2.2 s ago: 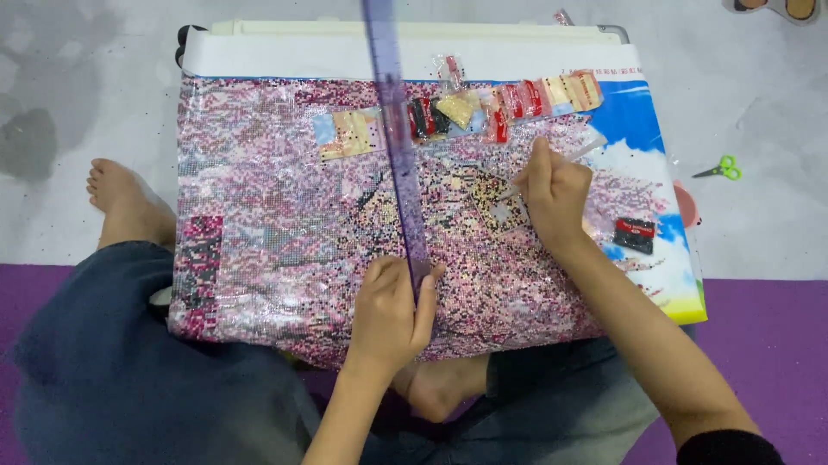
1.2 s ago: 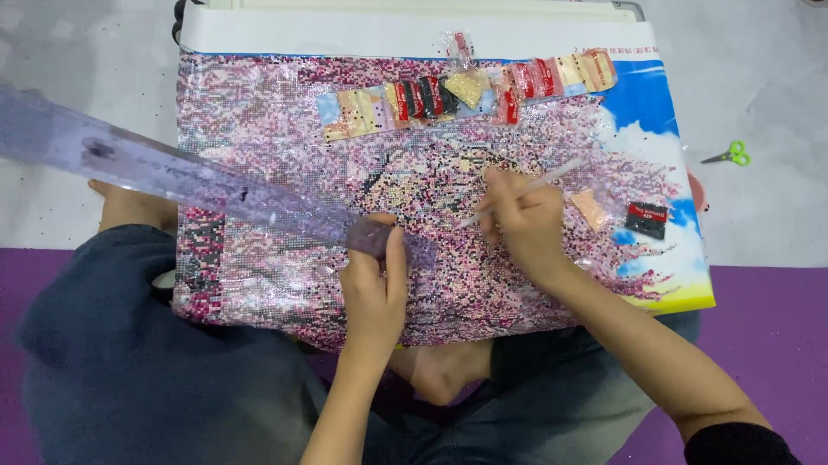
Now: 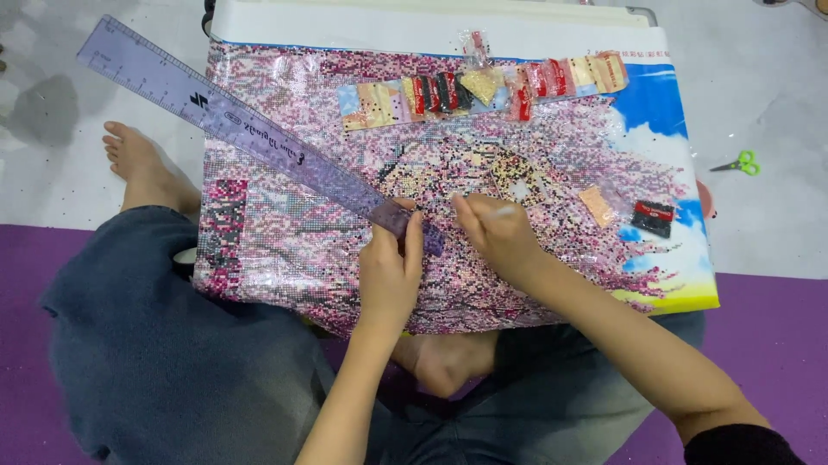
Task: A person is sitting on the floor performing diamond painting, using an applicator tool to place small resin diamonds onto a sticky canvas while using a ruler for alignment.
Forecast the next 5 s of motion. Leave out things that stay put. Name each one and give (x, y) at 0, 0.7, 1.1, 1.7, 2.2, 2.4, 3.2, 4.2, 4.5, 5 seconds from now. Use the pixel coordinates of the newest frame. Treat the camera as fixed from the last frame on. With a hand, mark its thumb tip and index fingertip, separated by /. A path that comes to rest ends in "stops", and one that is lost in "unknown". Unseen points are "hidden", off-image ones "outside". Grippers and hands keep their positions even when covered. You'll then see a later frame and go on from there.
translucent purple ruler: (274, 149) (409, 130) (377, 147) (311, 140) (296, 139) (274, 146) (297, 150) (375, 144) (386, 143) (387, 143)
clear applicator pen: (489, 213) (592, 157) (575, 170) (558, 175) (583, 168) (529, 190) (487, 206) (615, 138) (617, 126) (568, 151)
left hand: (412, 217)/(412, 208) (444, 236)/(444, 236) (436, 231)/(441, 232) (415, 224)/(423, 225) (412, 217)/(417, 217) (409, 212)/(415, 209) (411, 212)/(414, 209) (439, 226)/(433, 231) stops
right hand: (454, 200)/(471, 233) (576, 137)/(547, 177) (558, 143)/(536, 185) (534, 153)/(530, 188) (562, 142)/(534, 175) (494, 173)/(486, 206) (442, 198)/(460, 224) (607, 101)/(573, 119) (618, 96)/(569, 110) (556, 125)/(531, 166)

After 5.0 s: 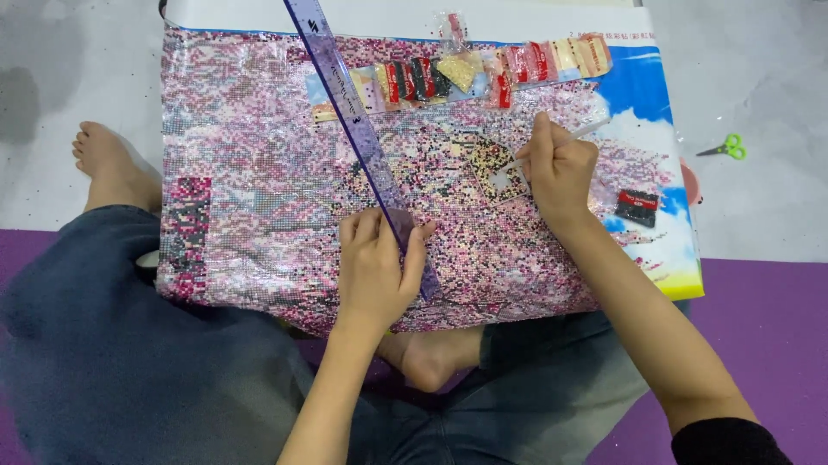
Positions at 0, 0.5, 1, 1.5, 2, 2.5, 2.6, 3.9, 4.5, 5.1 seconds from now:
translucent purple ruler: (364, 142) (361, 140) (341, 143) (361, 149) (362, 143) (362, 142) (361, 141) (345, 139) (263, 147) (286, 144)
clear applicator pen: (554, 146) (569, 143) (477, 190) (467, 214) (474, 200) (471, 210) (473, 211) (557, 143) (494, 193) (471, 209)
left hand: (422, 228)/(415, 237) (421, 228)/(416, 232) (409, 226)/(410, 233) (417, 225)/(409, 239) (417, 224)/(411, 237) (415, 224)/(411, 236) (415, 224)/(410, 237) (403, 226)/(411, 228) (417, 227)/(384, 217) (378, 211)/(386, 213)
right hand: (540, 119)/(516, 162) (563, 118)/(527, 156) (459, 165)/(449, 206) (437, 194)/(455, 224) (444, 184)/(448, 218) (438, 191)/(455, 222) (442, 192)/(461, 223) (543, 119)/(518, 159) (469, 176)/(454, 212) (440, 192)/(449, 218)

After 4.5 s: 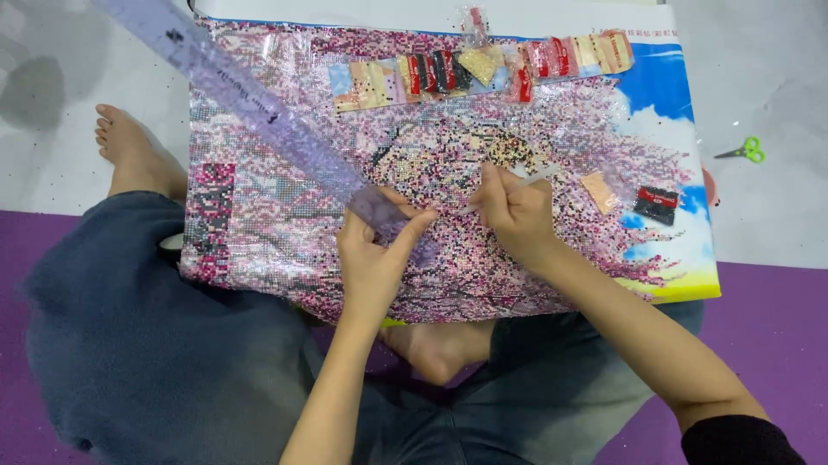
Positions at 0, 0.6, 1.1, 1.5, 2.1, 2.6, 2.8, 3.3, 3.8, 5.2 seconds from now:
translucent purple ruler: (287, 136) (309, 133) (312, 132) (309, 132) (314, 133) (315, 133) (317, 132) (377, 135) (370, 129) (301, 125)
clear applicator pen: (511, 189) (487, 205) (484, 221) (498, 193) (495, 197) (495, 193) (489, 199) (570, 159) (581, 133) (519, 182)
left hand: (433, 220)/(402, 209) (396, 202)/(403, 204) (399, 202)/(406, 203) (398, 203)/(406, 206) (399, 204)/(408, 209) (401, 201)/(407, 207) (400, 202)/(409, 210) (431, 214)/(428, 227) (437, 216)/(432, 223) (407, 204)/(414, 199)
right hand: (486, 171)/(470, 207) (457, 186)/(464, 213) (451, 193)/(472, 221) (466, 182)/(467, 212) (463, 190)/(465, 209) (469, 182)/(469, 212) (458, 185)/(466, 217) (574, 117)/(533, 159) (554, 113)/(535, 155) (478, 165)/(477, 210)

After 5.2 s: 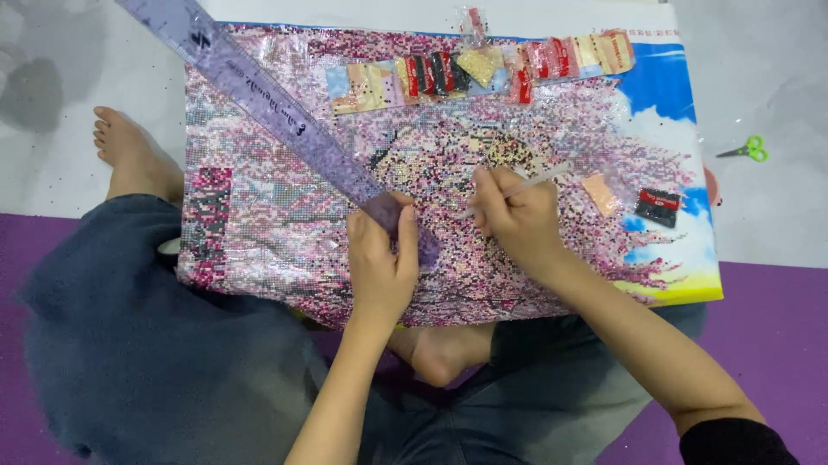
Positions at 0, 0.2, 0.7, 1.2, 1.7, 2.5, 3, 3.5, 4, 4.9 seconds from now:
translucent purple ruler: (298, 132) (290, 136) (308, 136) (309, 136) (315, 138) (315, 139) (317, 138) (321, 137) (318, 136) (442, 165)
clear applicator pen: (520, 189) (504, 193) (498, 197) (501, 196) (505, 195) (500, 200) (502, 195) (487, 190) (519, 189) (574, 159)
left hand: (406, 212)/(413, 206) (412, 209)/(412, 203) (417, 210)/(419, 206) (417, 210)/(420, 210) (418, 211)/(419, 212) (419, 212)/(421, 209) (421, 214)/(423, 210) (422, 213)/(423, 212) (423, 213)/(423, 210) (500, 233)/(515, 221)
right hand: (479, 171)/(477, 216) (469, 175)/(468, 214) (463, 181)/(469, 213) (465, 180)/(470, 216) (475, 174)/(474, 219) (466, 182)/(473, 223) (471, 175)/(472, 217) (451, 181)/(463, 215) (490, 168)/(475, 211) (601, 103)/(580, 29)

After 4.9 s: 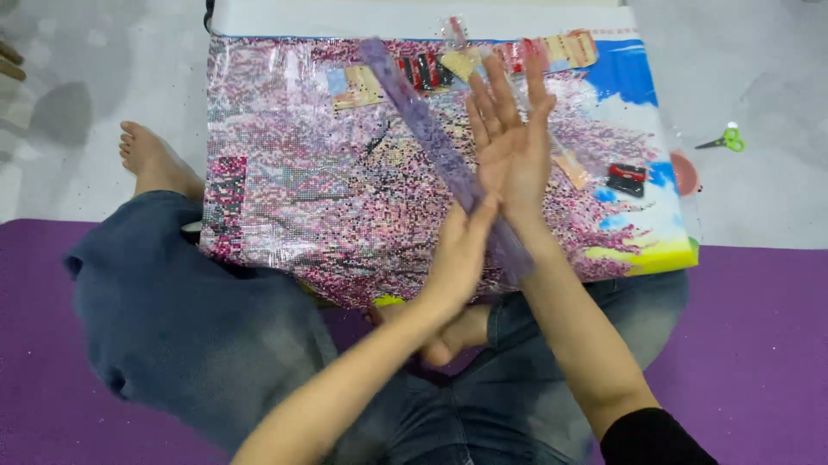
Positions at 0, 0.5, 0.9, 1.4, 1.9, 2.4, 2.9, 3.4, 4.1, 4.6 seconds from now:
translucent purple ruler: (444, 158) (341, 135) (353, 146) (354, 164) (347, 170) (338, 166) (338, 144) (349, 140) (352, 137) (336, 146)
clear applicator pen: (545, 153) (569, 137) (559, 141) (557, 144) (557, 143) (564, 145) (489, 190) (482, 193) (484, 189) (521, 178)
left hand: (489, 204)/(502, 200) (419, 190)/(424, 187) (436, 210)/(435, 232) (426, 203)/(428, 227) (417, 206)/(425, 209) (411, 197)/(421, 203) (410, 198)/(418, 200) (414, 198)/(420, 195) (413, 197)/(420, 194) (412, 203)/(421, 203)
right hand: (553, 105)/(535, 58) (566, 116)/(536, 126) (536, 132)/(523, 164) (536, 133)/(526, 162) (533, 132)/(525, 164) (548, 128)/(533, 159) (472, 170)/(460, 204) (455, 178)/(453, 206) (457, 175)/(452, 204) (521, 150)/(496, 178)

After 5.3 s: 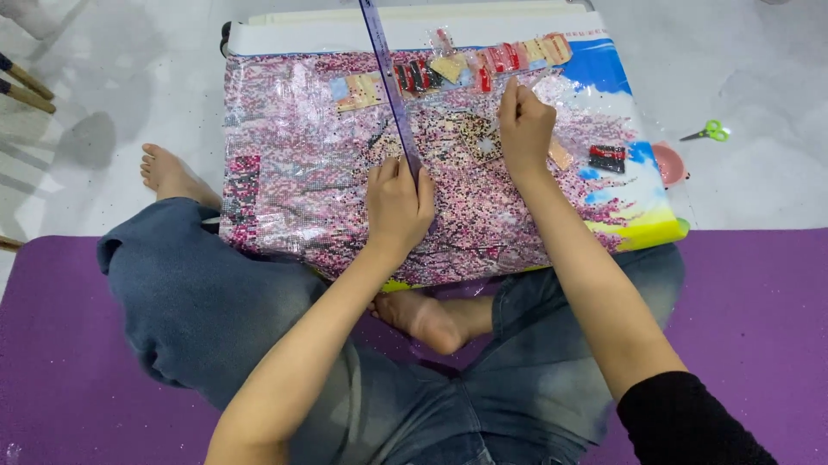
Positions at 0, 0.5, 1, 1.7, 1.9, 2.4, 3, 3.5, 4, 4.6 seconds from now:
translucent purple ruler: (393, 101) (391, 101) (382, 99) (299, 94) (319, 91) (328, 91) stops
clear applicator pen: (524, 106) (522, 103) (525, 104) (470, 132) (464, 136) (452, 140) (452, 138) stops
left hand: (423, 171)/(421, 170) (423, 173)/(421, 168) (419, 170)/(421, 172) (380, 144)/(390, 138) stops
right hand: (509, 83)/(499, 118) (509, 84)/(498, 117) (512, 82)/(502, 118) (453, 110)/(438, 145) (445, 115)/(434, 153) (427, 125)/(428, 161) (429, 129)/(430, 163) (430, 126)/(430, 161) (431, 127)/(429, 161) (437, 121)/(432, 156)

